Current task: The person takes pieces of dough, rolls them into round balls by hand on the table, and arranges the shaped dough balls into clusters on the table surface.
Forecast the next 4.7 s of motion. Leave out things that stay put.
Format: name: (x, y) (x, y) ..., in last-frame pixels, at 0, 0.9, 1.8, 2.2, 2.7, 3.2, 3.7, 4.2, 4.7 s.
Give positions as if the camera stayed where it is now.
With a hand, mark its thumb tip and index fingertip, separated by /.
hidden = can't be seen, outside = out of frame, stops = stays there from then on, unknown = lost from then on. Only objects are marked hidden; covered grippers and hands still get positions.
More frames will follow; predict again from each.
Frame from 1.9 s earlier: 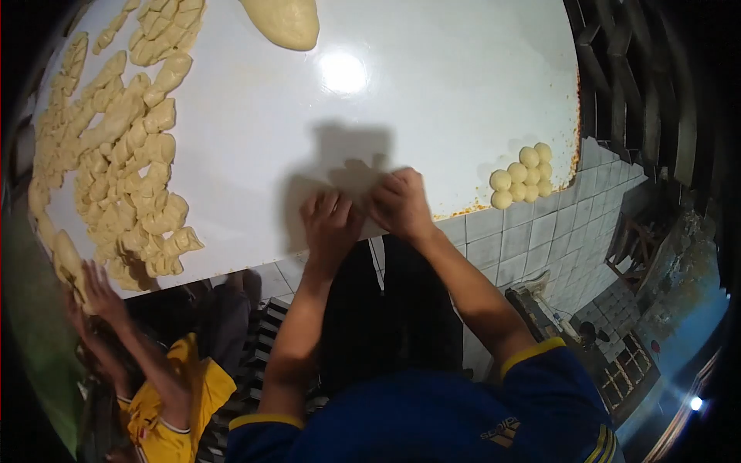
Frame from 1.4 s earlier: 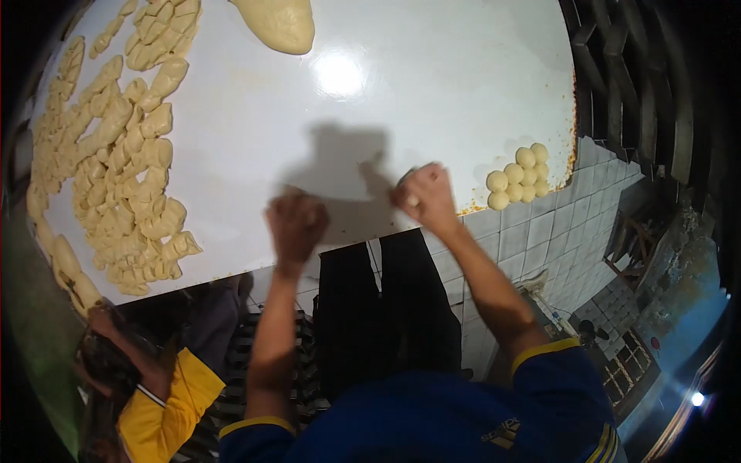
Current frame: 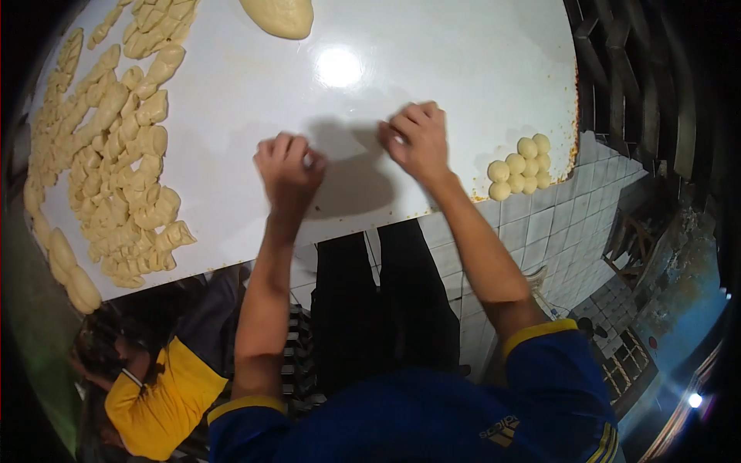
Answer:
round dough ball: (308, 160) (329, 159) hidden hidden hidden hidden (292, 181) (314, 179) (407, 163)
round dough ball: (398, 139) hidden hidden hidden hidden (419, 177) (423, 152) (417, 156) (514, 145)
left hand: (316, 159)/(310, 156) (331, 157)/(326, 154) (346, 173)/(340, 168) (347, 161)/(338, 152) (340, 183)/(335, 178) (321, 182)/(315, 180) (309, 168)/(304, 167) (320, 188)/(321, 162) (424, 174)/(425, 147)
right hand: (384, 133)/(395, 139) (371, 142)/(382, 147) (362, 163)/(373, 164) (360, 141)/(371, 148) (376, 172)/(389, 174) (397, 162)/(410, 164) (402, 145)/(415, 147) (419, 165)/(415, 144) (522, 156)/(518, 137)

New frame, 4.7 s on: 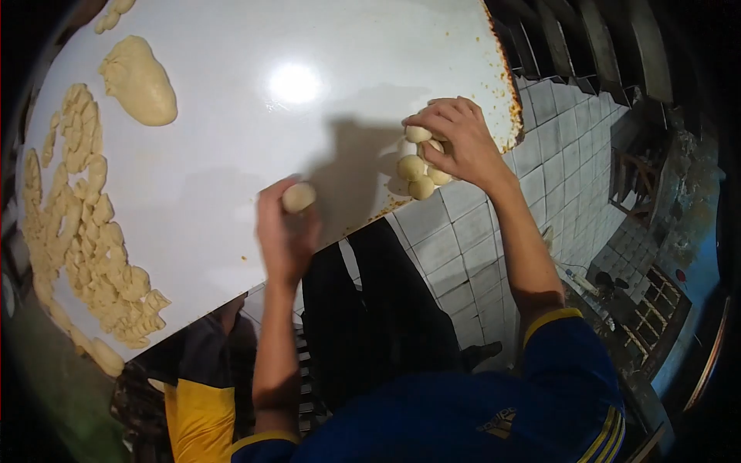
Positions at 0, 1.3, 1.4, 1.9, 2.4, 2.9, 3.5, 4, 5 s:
round dough ball: (299, 197) (400, 151) stops
small dough piece: (145, 308) (145, 308) (145, 308) (145, 308) (145, 308) (145, 308) (163, 331) (185, 354) (217, 266)
small dough piece: (156, 301) (156, 301) (156, 301) (156, 301) (156, 301) (156, 301) (138, 276) (185, 333) (255, 241)
left hand: (308, 207)/(294, 183) (419, 179)/(420, 128) (411, 195)/(417, 150) (355, 203)/(358, 172) (350, 206)/(348, 178) (181, 320)/(167, 319) (162, 323)/(145, 316) (168, 324)/(150, 315) (227, 273)/(209, 249)
right hand: (425, 145)/(412, 124) (469, 176)/(490, 151) (450, 183)/(471, 151) (480, 174)/(498, 147) (449, 148)/(471, 109) (263, 201)/(257, 187) (158, 312)/(144, 302) (187, 344)/(177, 333) (246, 260)/(239, 240)

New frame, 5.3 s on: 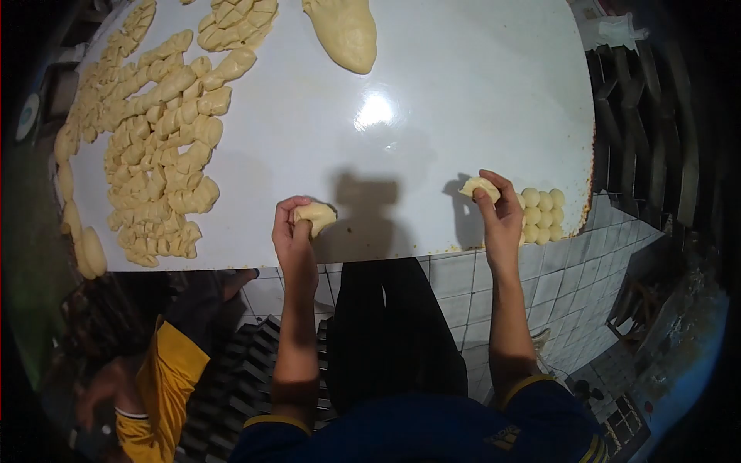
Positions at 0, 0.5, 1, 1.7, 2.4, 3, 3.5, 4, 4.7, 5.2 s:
small dough piece: (314, 215) (319, 222) (323, 227) hidden hidden hidden hidden hidden hidden hidden
small dough piece: (479, 189) (424, 240) (444, 218) hidden hidden hidden hidden (445, 228) hidden hidden
left hand: (321, 221)/(318, 202) (353, 236)/(349, 225) (338, 219)/(329, 213) (383, 221)/(373, 213) (352, 200)/(345, 193) (385, 224)/(378, 220) (365, 233)/(360, 228) (347, 223)/(342, 221) (386, 216)/(380, 209) (375, 229)/(369, 226)
right hand: (466, 194)/(467, 179) (416, 225)/(421, 219) (425, 210)/(435, 209) (389, 217)/(397, 214) (412, 191)/(423, 191) (395, 216)/(403, 215) (413, 223)/(420, 221) (423, 221)/(431, 221) (399, 211)/(408, 212) (408, 226)/(417, 227)

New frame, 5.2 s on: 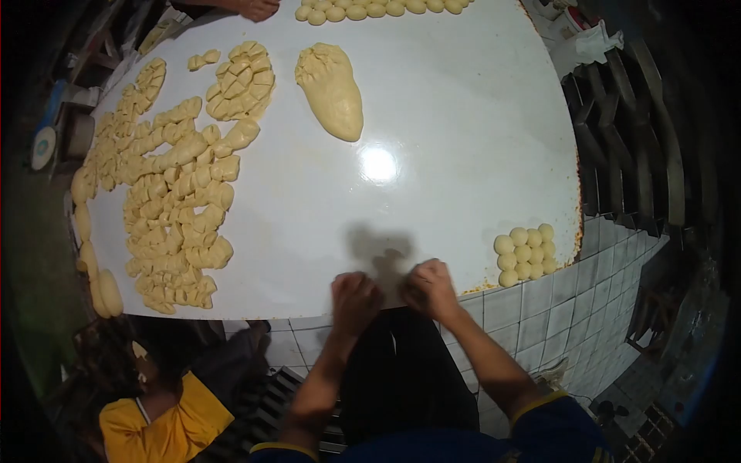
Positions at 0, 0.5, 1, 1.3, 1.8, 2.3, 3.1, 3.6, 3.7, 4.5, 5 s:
small dough piece: hidden hidden (336, 278) (336, 277) (336, 275) (336, 274) (347, 284) (339, 266) (340, 266) (344, 262) (345, 268)
small dough piece: hidden (439, 281) (442, 262) (440, 269) (438, 280) (451, 258) (444, 271) (449, 249) hidden hidden hidden
left hand: (375, 282)/(368, 280) (356, 283)/(349, 279) (344, 272)/(341, 268) (374, 284)/(369, 280) (362, 282)/(357, 278) (345, 267)/(341, 264) (354, 273)/(352, 269) (348, 259)/(345, 256) (364, 248)/(362, 244) (348, 255)/(347, 252) (360, 252)/(357, 248)
right hand: (404, 277)/(411, 278) (419, 272)/(428, 275) (424, 257)/(431, 260) (404, 277)/(413, 279) (418, 272)/(426, 271) (431, 255)/(439, 256) (426, 260)/(435, 264) (433, 244)/(441, 248) (416, 240)/(423, 243) (432, 246)/(438, 247) (429, 241)/(436, 242)

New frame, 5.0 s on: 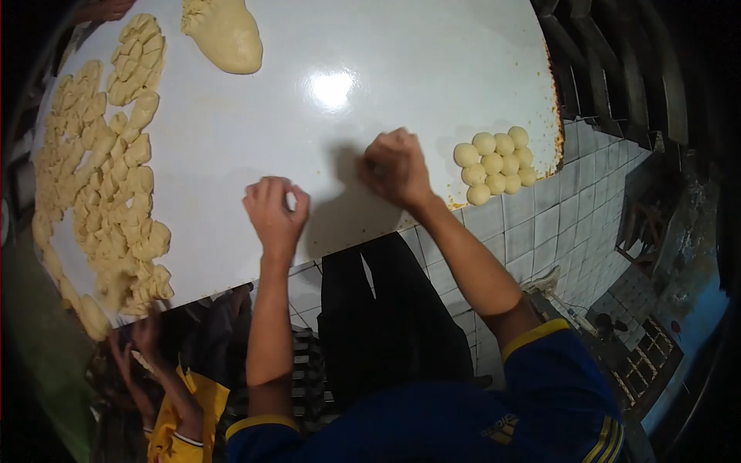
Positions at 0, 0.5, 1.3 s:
small dough piece: (277, 217) (280, 224) (472, 129)
small dough piece: hidden (403, 179) (489, 123)
left hand: (291, 194)/(285, 191) (285, 240)/(277, 209) (474, 142)/(472, 116)
right hand: (368, 165)/(377, 164) (415, 201)/(403, 168) (492, 139)/(486, 112)

